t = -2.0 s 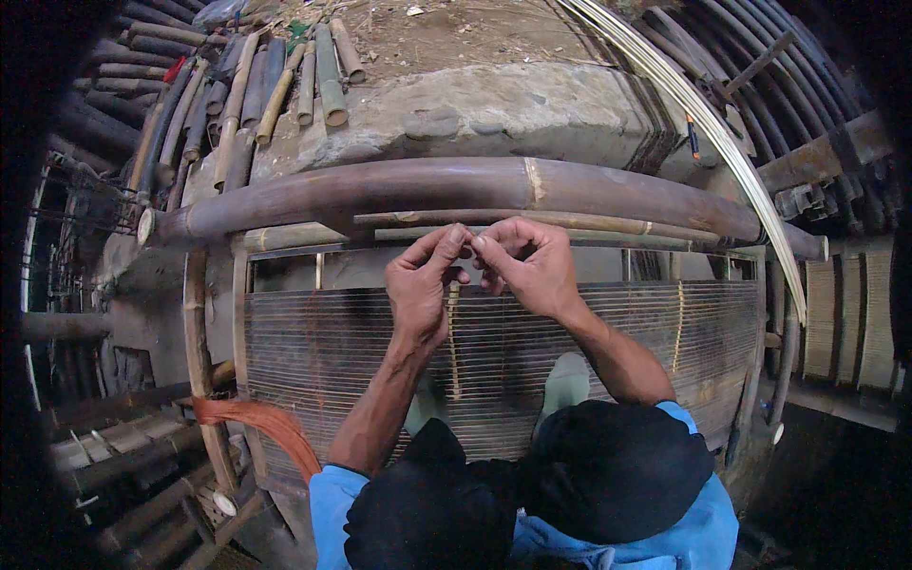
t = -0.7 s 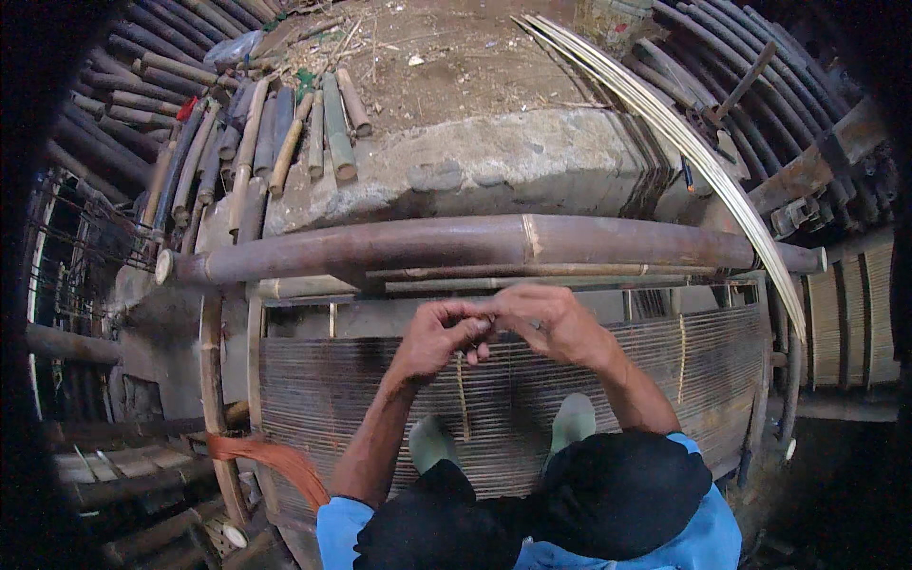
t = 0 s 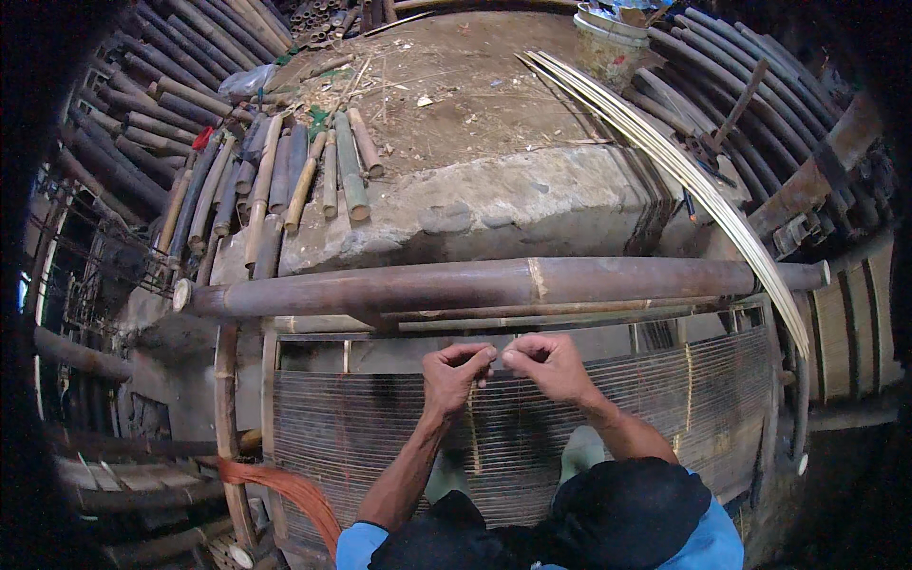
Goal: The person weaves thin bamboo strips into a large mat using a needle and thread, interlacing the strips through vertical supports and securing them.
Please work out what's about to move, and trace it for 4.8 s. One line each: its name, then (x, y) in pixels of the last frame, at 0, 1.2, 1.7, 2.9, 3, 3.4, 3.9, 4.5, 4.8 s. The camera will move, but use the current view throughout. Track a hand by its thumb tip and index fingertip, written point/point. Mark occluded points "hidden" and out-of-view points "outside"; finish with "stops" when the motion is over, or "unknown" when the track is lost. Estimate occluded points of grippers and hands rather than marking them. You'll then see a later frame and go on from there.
thin orange sewing thread: (499, 356) (510, 355) (511, 368) (505, 371) (506, 368) (512, 364) (516, 368) (507, 379) (522, 379)
left hand: (490, 351)/(491, 348) (504, 364)/(499, 336) (499, 360)/(499, 356) (499, 367)/(491, 344) (499, 368)/(491, 346) (502, 370)/(501, 356) (507, 375)/(509, 367) (503, 378)/(503, 384) (512, 381)/(512, 377)
right hand: (510, 352)/(506, 357) (513, 361)/(515, 353) (520, 357)/(514, 364) (510, 369)/(510, 360) (512, 369)/(510, 361) (517, 364)/(518, 356) (526, 360)/(540, 355) (512, 389)/(506, 370) (517, 380)/(510, 361)

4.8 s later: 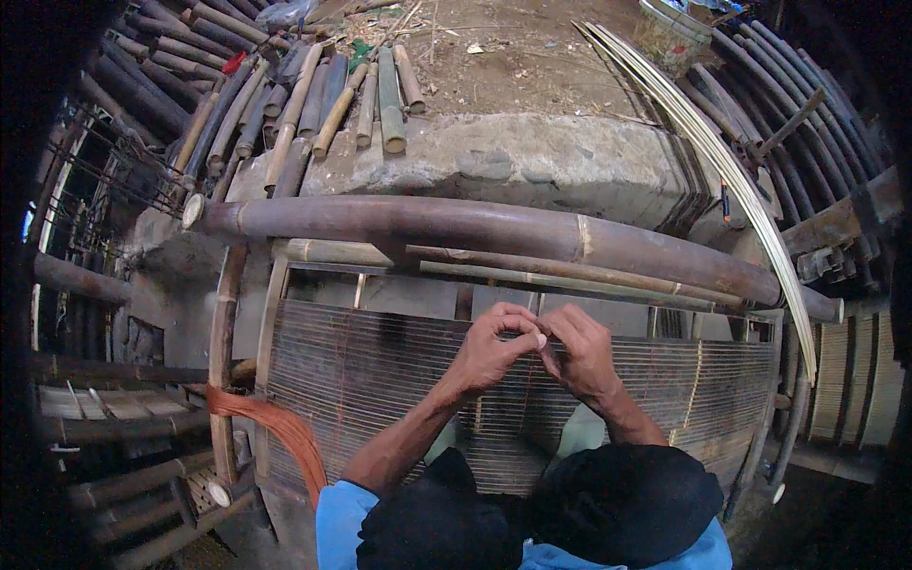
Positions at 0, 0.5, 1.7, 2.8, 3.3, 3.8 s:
thin orange sewing thread: (547, 339) (558, 336) (571, 341) (546, 348) (534, 351) (542, 345)
left hand: (537, 339)/(536, 336) (545, 336)/(548, 338) (507, 331)/(511, 331) (535, 347)/(534, 342) (533, 345)/(535, 334) (535, 346)/(533, 327)
right hand: (541, 340)/(539, 318) (583, 348)/(577, 336) (666, 333)/(644, 353) (556, 350)/(556, 348) (537, 351)/(539, 347) (545, 348)/(544, 340)

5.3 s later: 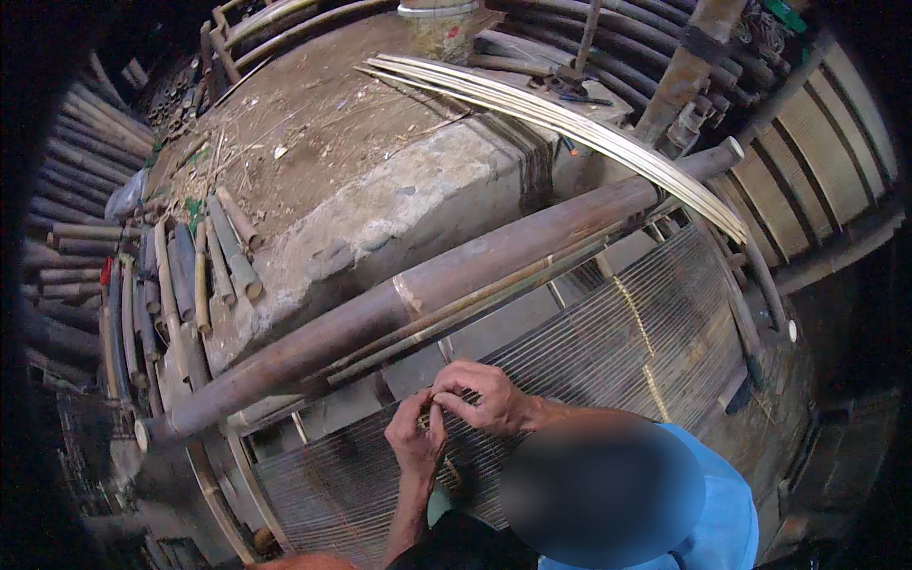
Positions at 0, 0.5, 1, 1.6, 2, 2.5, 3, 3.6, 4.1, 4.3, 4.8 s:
thin orange sewing thread: (432, 399) (438, 387) (436, 390) (441, 439) (430, 430) (439, 411) (452, 386) (417, 377) (472, 360) (468, 359) (455, 383)
left hand: (433, 402)/(425, 389) (422, 401)/(425, 402) (378, 399)/(408, 418) (357, 458)/(385, 489) (253, 559)/(270, 560) outside (441, 410)/(434, 410) (314, 427)/(313, 430) (460, 363)/(450, 362) (462, 362)/(450, 358) (410, 432)/(418, 441)
right hand: (443, 398)/(441, 389) (449, 383)/(444, 380) (449, 384)/(441, 386) (456, 432)/(453, 428) (488, 373)/(474, 346) (479, 356)/(488, 355) (470, 364)/(473, 358) (478, 374)/(476, 363) (472, 358)/(473, 349) (468, 351)/(469, 350) (480, 353)/(477, 347)

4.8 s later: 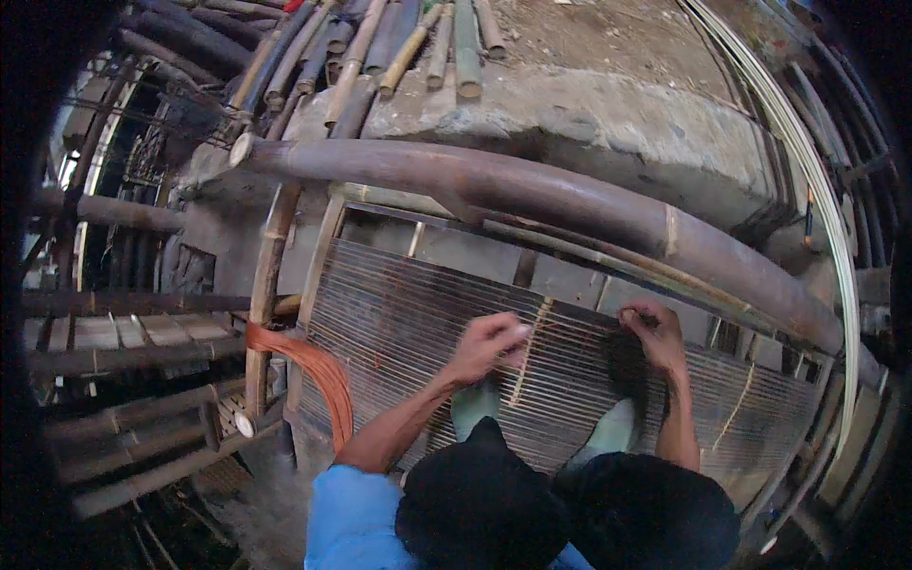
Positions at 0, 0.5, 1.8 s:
thin orange sewing thread: (591, 322) (569, 330) (576, 320)
left hand: (522, 332)/(519, 344) (364, 373)/(354, 369) (517, 325)/(512, 317)

